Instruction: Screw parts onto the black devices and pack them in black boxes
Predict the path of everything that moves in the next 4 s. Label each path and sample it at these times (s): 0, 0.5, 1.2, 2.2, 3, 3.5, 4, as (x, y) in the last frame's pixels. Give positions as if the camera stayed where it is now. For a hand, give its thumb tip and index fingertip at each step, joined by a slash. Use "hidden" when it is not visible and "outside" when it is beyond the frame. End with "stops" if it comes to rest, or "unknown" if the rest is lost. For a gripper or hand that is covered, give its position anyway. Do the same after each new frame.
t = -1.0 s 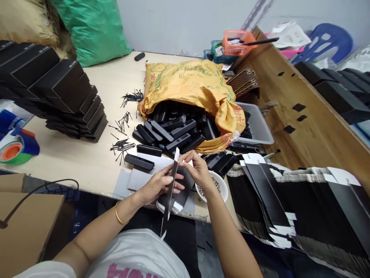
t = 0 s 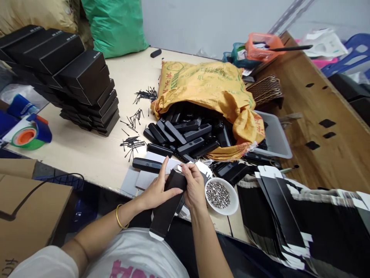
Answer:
black cardboard box: (168, 204) (168, 192) (141, 172) (157, 164) (150, 162) (98, 161) (98, 161)
left hand: (181, 188)/(166, 156) (166, 204)/(166, 175) (143, 178)/(141, 159) (163, 170)/(158, 157) (157, 168)/(148, 151) (127, 144)/(124, 133) (173, 130)/(184, 131)
right hand: (184, 165)/(184, 169) (179, 164)/(175, 164) (149, 160)/(141, 156) (161, 155)/(165, 147) (150, 176)/(150, 162) (228, 192)/(225, 191) (223, 195)/(217, 195)

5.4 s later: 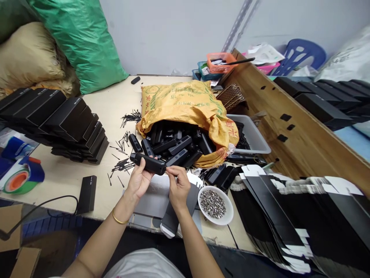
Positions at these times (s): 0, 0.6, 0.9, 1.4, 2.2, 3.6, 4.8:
black rectangular device: (150, 164) (147, 169) (147, 166) (134, 169) (135, 170) (150, 175) (149, 175)
small silver metal part: (166, 170) (191, 179) hidden hidden hidden (165, 181) (165, 181)
left hand: (145, 157)/(149, 156) (145, 168)/(142, 163) (141, 161)/(140, 157) (128, 163)/(130, 160) (129, 163)/(131, 162) (142, 169)/(149, 166) (142, 167)/(148, 167)
right hand: (169, 171)/(167, 171) (191, 181)/(191, 179) (166, 184)/(165, 182) (150, 215)/(152, 219) (145, 227)/(149, 230) (168, 180)/(166, 182) (167, 181)/(166, 182)

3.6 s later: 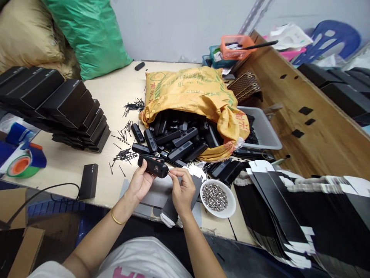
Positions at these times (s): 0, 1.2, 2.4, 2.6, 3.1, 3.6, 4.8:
black rectangular device: (153, 166) (152, 165) (153, 168) (151, 168) (135, 187) (147, 155) (157, 170)
black cardboard box: (179, 201) (179, 201) (179, 201) (179, 201) (179, 201) (182, 197) (183, 237)
left hand: (145, 159)/(152, 157) (145, 157)/(151, 157) (146, 161)/(152, 161) (146, 161)/(149, 159) (148, 171)/(147, 164) (144, 148)/(138, 142) (177, 191)/(171, 169)
right hand: (172, 172)/(170, 173) (171, 173)/(169, 174) (171, 176)/(170, 178) (171, 176)/(169, 178) (188, 182)/(187, 178) (186, 186)/(192, 176) (181, 181)/(181, 175)

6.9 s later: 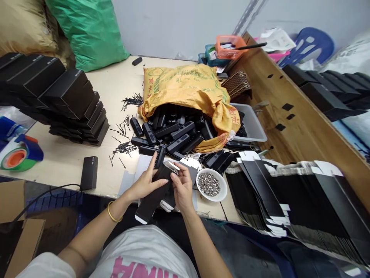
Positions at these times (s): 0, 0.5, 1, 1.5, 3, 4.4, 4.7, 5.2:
black cardboard box: (154, 193) (156, 195) (149, 199) (134, 153) (123, 147) (150, 157) (148, 158) (98, 167)
left hand: (166, 180)/(154, 153) (167, 185)/(157, 154) (156, 180)/(148, 155) (140, 163)/(129, 148) (129, 153)/(119, 136) (161, 165)/(151, 144) (152, 165)/(144, 148) (105, 168)/(95, 155)
right hand: (172, 173)/(174, 164) (176, 167)/(173, 167) (170, 172)/(168, 166) (155, 158)/(162, 150) (132, 145)/(130, 144) (152, 159)/(150, 151) (156, 157)/(157, 146) (137, 164)/(135, 163)

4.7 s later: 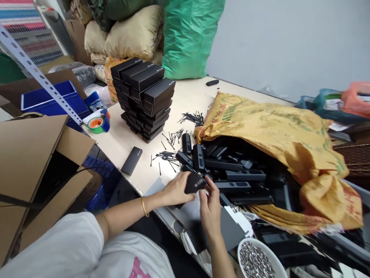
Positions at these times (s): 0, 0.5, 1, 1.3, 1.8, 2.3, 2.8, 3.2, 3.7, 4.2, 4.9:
black cardboard box: (195, 185) (139, 162) (135, 156) (138, 157) (137, 161) stops
black rectangular device: (196, 177) (196, 177) (196, 177) (197, 178) (199, 180) (197, 165) (196, 170) (195, 181) (192, 178) (192, 179) (186, 175)
small silver metal part: hidden hidden hidden hidden hidden hidden (259, 252) (212, 203) (204, 195) (202, 196) hidden
bunch of thin black pins: (168, 157) (168, 157) (169, 147) (174, 152) (179, 148) stops
left hand: (192, 194)/(190, 172) (143, 167)/(141, 151) (138, 162)/(140, 149) (147, 161)/(146, 148) (187, 176)/(194, 173) (192, 167)/(190, 166) (197, 175)/(196, 164) (194, 175)/(194, 173) (190, 172)/(192, 173) (190, 174)/(192, 174) (190, 179)/(187, 174)
right hand: (203, 190)/(207, 179) (177, 183)/(174, 180) (154, 163)/(161, 151) (175, 166)/(179, 157) (227, 230)/(227, 230) (248, 239)/(247, 238) (254, 248)/(252, 245) (216, 206)/(215, 203) (206, 197)/(204, 194) (206, 198)/(202, 197) (233, 212)/(230, 210)

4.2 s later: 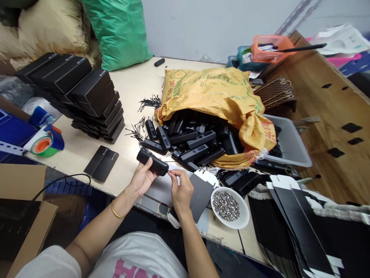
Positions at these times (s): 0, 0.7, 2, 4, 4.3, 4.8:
black rectangular device: (153, 161) (149, 160) hidden (169, 170) (169, 170) (170, 157)
black cardboard box: (195, 198) (195, 198) (195, 198) (167, 211) (157, 208) (143, 167)
left hand: (153, 157)/(156, 156) (155, 162)/(154, 157) (128, 155)/(133, 151) unknown
right hand: (172, 172)/(169, 173) (195, 174)/(194, 172) unknown

